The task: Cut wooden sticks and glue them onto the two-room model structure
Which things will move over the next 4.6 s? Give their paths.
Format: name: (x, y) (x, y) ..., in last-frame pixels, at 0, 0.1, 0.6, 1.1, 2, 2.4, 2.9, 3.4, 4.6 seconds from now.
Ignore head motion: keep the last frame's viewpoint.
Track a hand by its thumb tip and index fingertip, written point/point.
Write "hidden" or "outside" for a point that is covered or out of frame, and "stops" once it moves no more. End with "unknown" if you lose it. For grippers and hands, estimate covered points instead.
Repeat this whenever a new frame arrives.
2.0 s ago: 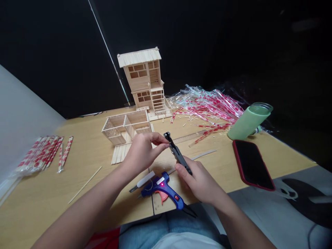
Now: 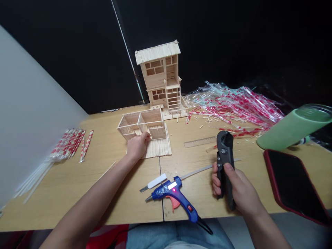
left hand: (148, 138)/(149, 138) (148, 138)/(148, 138) (148, 139)/(148, 138) (148, 138)/(149, 137) (141, 138)/(145, 136) (148, 140)/(147, 143) stops

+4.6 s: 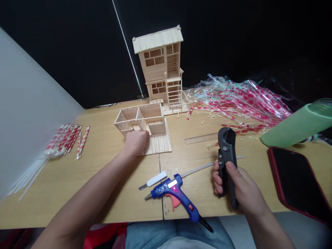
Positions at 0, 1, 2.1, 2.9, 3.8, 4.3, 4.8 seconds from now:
black cutting pliers: (228, 163) (228, 163) (201, 186) (207, 179) (205, 176) (203, 169) (204, 155)
short wooden stick piece: hidden hidden (180, 150) (193, 155) (194, 153) (194, 148) (177, 139)
left hand: (146, 136)/(146, 137) (147, 135)/(148, 136) (184, 153)/(176, 148) (187, 156)/(191, 157) (187, 154)/(193, 158) (189, 150)/(193, 155) (174, 141)/(177, 140)
right hand: (225, 162)/(215, 168) (225, 161)/(215, 168) (204, 193)/(187, 196) (208, 199)/(193, 191) (203, 188)/(193, 186) (201, 176)/(193, 179) (202, 162)/(200, 173)

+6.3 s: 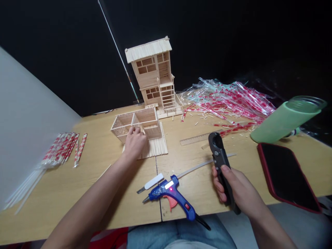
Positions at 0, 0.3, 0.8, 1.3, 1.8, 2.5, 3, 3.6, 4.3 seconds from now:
black cutting pliers: (222, 168) (222, 168) (221, 168) (222, 168) (222, 169) (184, 130) (182, 131) (185, 132) (185, 132)
left hand: (143, 138)/(143, 141) (144, 139)/(144, 142) (145, 138)/(146, 141) (143, 136)/(144, 139) (142, 139)/(143, 140) (130, 155)/(133, 152) (142, 168)/(141, 152) stops
right hand: (220, 165)/(213, 175) (220, 166)/(213, 175) (220, 164)/(213, 176) (220, 165)/(214, 175) (220, 166)/(213, 175) (176, 137)/(188, 130) (177, 134)/(179, 127) (142, 141)/(146, 143) (144, 144)/(147, 144)

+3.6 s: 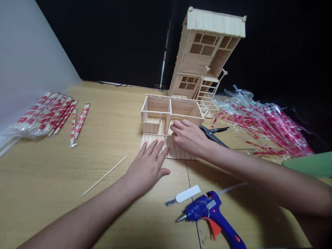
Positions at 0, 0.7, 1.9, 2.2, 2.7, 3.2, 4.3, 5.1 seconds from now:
black cutting pliers: (214, 137) (214, 137) (214, 137) (214, 137) (214, 138) (225, 138) (221, 169) (219, 169)
short wooden stick piece: hidden hidden hidden hidden (209, 149) (200, 145) (217, 152) (219, 153)
left hand: (169, 171)/(168, 149) (170, 171)/(168, 149) (177, 161)/(180, 159) (196, 154)/(197, 157) (216, 151)/(209, 148) (205, 149)/(197, 145) (219, 155)/(218, 156) (225, 156)/(219, 155)
right hand: (173, 136)/(176, 139) (173, 139)/(175, 141) (179, 158)/(177, 160) (198, 154)/(195, 158) (220, 148)/(216, 127) (237, 147)/(234, 140) (236, 195)/(223, 193) (228, 184)/(225, 193)

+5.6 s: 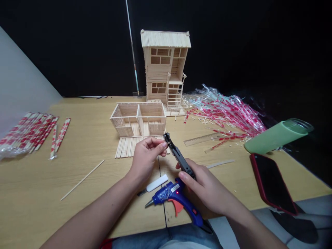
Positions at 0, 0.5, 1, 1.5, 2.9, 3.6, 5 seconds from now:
black cutting pliers: (180, 158) (179, 158) (178, 158) (178, 158) (194, 135) stops
short wooden stick piece: (167, 144) (166, 144) (165, 144) (165, 144) (137, 130) (147, 140) (144, 137)
left hand: (169, 144)/(165, 145) (168, 144)/(163, 145) (168, 144)/(163, 145) (168, 143)/(163, 144) (139, 129)/(138, 130) (146, 137)/(143, 139) (141, 139)/(140, 142)
right hand: (178, 172)/(177, 173) (177, 172)/(176, 174) (177, 172)/(176, 175) (176, 169)/(177, 173) (189, 140)/(200, 131) (149, 139)/(148, 140) (151, 137)/(150, 136)

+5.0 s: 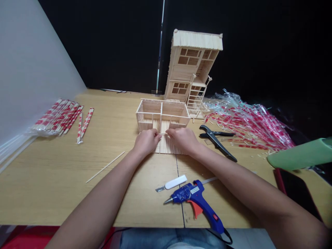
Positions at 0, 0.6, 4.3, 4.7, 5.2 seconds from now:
blue hot glue gun: (195, 195) (195, 195) (229, 146) (190, 131) (181, 135)
left hand: (160, 136)/(158, 139) (162, 137)/(163, 134) outside (154, 145)/(156, 140) (157, 149)/(159, 141)
right hand: (171, 134)/(168, 134) (172, 136)/(168, 134) (227, 158)/(212, 155) (181, 136)/(181, 139) (176, 136)/(177, 148)

